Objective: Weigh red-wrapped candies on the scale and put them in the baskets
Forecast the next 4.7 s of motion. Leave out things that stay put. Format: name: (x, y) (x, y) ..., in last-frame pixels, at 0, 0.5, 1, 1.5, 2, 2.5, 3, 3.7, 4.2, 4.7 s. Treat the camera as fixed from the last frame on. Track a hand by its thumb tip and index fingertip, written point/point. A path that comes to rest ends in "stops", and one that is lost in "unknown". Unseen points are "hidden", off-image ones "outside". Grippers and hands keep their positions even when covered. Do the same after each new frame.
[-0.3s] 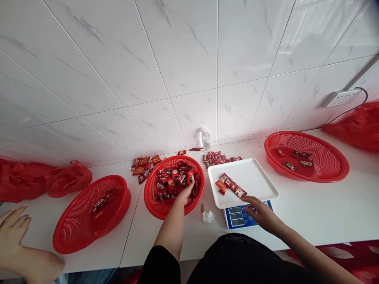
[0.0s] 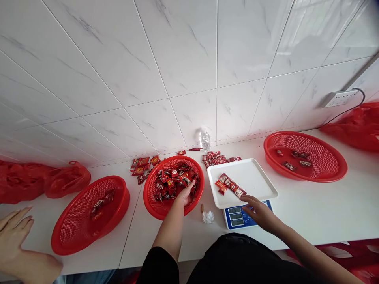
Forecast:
red and white candy packets: hidden hidden (193, 183) (188, 175) (220, 181) (226, 190) (224, 190) stops
left hand: (195, 181)/(200, 185) (195, 183)/(200, 184) (200, 186)/(197, 183) (194, 179)/(193, 179) (224, 184)/(223, 181) (220, 197)/(221, 187) (219, 196)/(216, 193) (225, 200)/(216, 189) (199, 192)/(200, 190) unknown
right hand: (244, 207)/(239, 200) (244, 209)/(239, 202) (243, 209)/(237, 203) (245, 211)/(239, 203) (247, 212)/(241, 204) (246, 212)/(240, 203) (234, 210)/(224, 195) (245, 216)/(239, 207) (244, 217)/(238, 209) (244, 219)/(237, 210)

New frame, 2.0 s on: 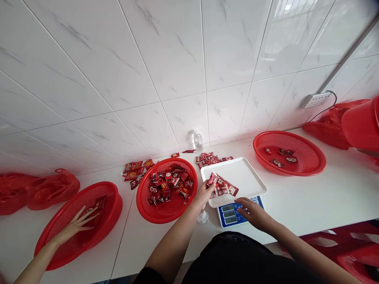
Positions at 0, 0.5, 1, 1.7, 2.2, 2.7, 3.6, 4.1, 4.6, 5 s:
red and white candy packets: (212, 181) (219, 189) (217, 190) stops
red and gold candy packet: hidden hidden hidden hidden hidden hidden hidden (187, 186) (206, 198) (228, 218)
left hand: (216, 184)/(215, 181) (213, 196)/(214, 187) (212, 195)/(209, 193) (217, 199)/(209, 189) (193, 193)/(193, 191) unknown
right hand: (239, 209)/(233, 202) (238, 209)/(232, 201) (227, 208)/(217, 194) (237, 213)/(231, 205) (236, 214)/(230, 207) (236, 216)/(230, 208) (236, 217)/(229, 209) (237, 217)/(231, 211) (231, 212)/(226, 206) (229, 210)/(234, 218)

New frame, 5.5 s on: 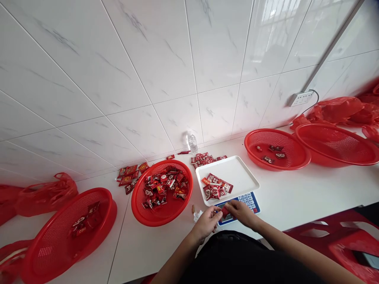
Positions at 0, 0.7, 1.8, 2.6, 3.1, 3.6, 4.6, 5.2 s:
red and gold candy packet: (223, 211) (226, 188) stops
left hand: (222, 213)/(223, 213) (214, 215)/(212, 208) (186, 194)/(187, 194) (174, 208)/(170, 202) (168, 201)/(164, 198) (95, 180)/(101, 169) (174, 195)/(175, 192) (187, 186)/(183, 175)
right hand: (226, 204)/(231, 214) (227, 195)/(226, 180) (226, 213)/(229, 220) (224, 212)/(228, 219) (226, 214)/(229, 221) stops

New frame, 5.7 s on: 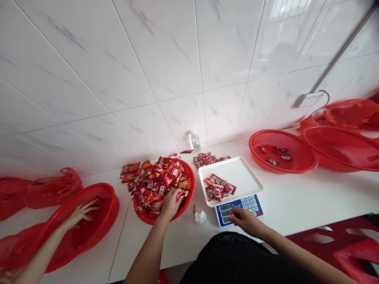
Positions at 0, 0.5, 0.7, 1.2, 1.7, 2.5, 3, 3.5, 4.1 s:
long red snack packet: (227, 186) (227, 186) (227, 186) (230, 184) (233, 178) hidden hidden hidden hidden
bunch of red candy packets: hidden hidden hidden (218, 183) (221, 179) hidden hidden (86, 224) (86, 224)
tiny tan candy piece: hidden hidden hidden hidden hidden hidden hidden (208, 199) (208, 163)
left hand: (182, 195)/(183, 192) (175, 184)/(174, 180) (183, 185)/(180, 180) (234, 193)/(229, 179) (229, 180)/(226, 178) unknown
right hand: (230, 215)/(232, 221) (232, 213)/(233, 218) (232, 215)/(233, 220) (245, 207)/(248, 214) (263, 204)/(265, 211) (243, 212)/(245, 219) (223, 213)/(226, 221) (223, 209)/(226, 215) (227, 199)/(225, 192)

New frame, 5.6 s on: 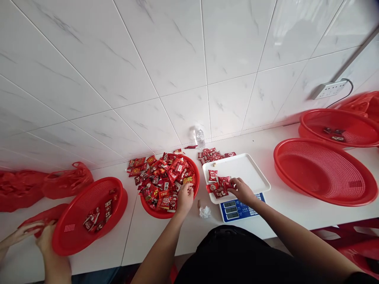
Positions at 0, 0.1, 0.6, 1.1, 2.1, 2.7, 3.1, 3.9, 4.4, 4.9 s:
tiny tan candy piece: (213, 165) (213, 165) (213, 165) (213, 165) (213, 165) (213, 165) (213, 165) (214, 175) hidden hidden
handful of red and white candies: (217, 184) (217, 184) (217, 184) (217, 184) (213, 182) (231, 171) (307, 172) (301, 171) stops
red candy packet with yellow print: hidden hidden (231, 196) (226, 204) (199, 215) (202, 216) (207, 213) (195, 227) (206, 216) (213, 185)
red candy packet with dark print: (227, 183) (228, 183) (234, 202) (232, 209) (202, 211) (205, 212) (210, 209) (198, 222) (209, 212) (235, 175)
left hand: (191, 189)/(194, 185) (188, 192)/(190, 187) (184, 194)/(188, 188) (179, 186)/(180, 187) (199, 202)/(197, 201) (202, 203)/(199, 203) (209, 200)/(205, 199) (195, 213)/(193, 212) (207, 202)/(205, 204) (206, 184)/(204, 181)
right hand: (229, 189)/(229, 185) (230, 184)/(229, 183) (235, 191)/(233, 201) (228, 197)/(228, 207) (211, 193)/(209, 179) (230, 172)/(229, 172) (308, 162)/(308, 164) (219, 177)/(212, 174) (281, 172)/(280, 166) (243, 187)/(242, 177)

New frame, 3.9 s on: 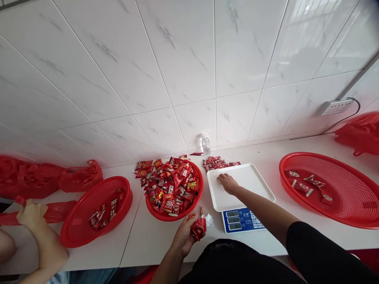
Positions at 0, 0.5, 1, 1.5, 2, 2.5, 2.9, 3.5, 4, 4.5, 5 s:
red candy packet with yellow print: (198, 230) (209, 220) (217, 190) (217, 190) (217, 190) (217, 190) (217, 190) (217, 190) (217, 190) hidden hidden
red candy packet with dark print: (201, 226) (212, 217) (240, 183) (230, 190) stops
red and yellow snack packets: hidden hidden hidden hidden hidden hidden (179, 198) (179, 202) (212, 198) (224, 197) (225, 199)
left hand: (198, 215)/(196, 215) (210, 206)/(208, 208) (211, 189)/(209, 186) (186, 207)/(180, 195) (180, 200)/(182, 187) (172, 193)/(175, 185) (183, 203)/(178, 195) (183, 198)/(179, 193) (217, 194)/(213, 188) (220, 192)/(221, 188) (218, 178)/(218, 174)
right hand: (223, 184)/(216, 180) (287, 183)/(286, 177) (247, 196)/(247, 186) (230, 198)/(228, 187) (244, 204)/(241, 195) (242, 204)/(238, 197) (243, 205)/(239, 198) (245, 206)/(240, 200) (242, 205)/(238, 198) (238, 215)/(232, 203) (241, 213)/(236, 202)

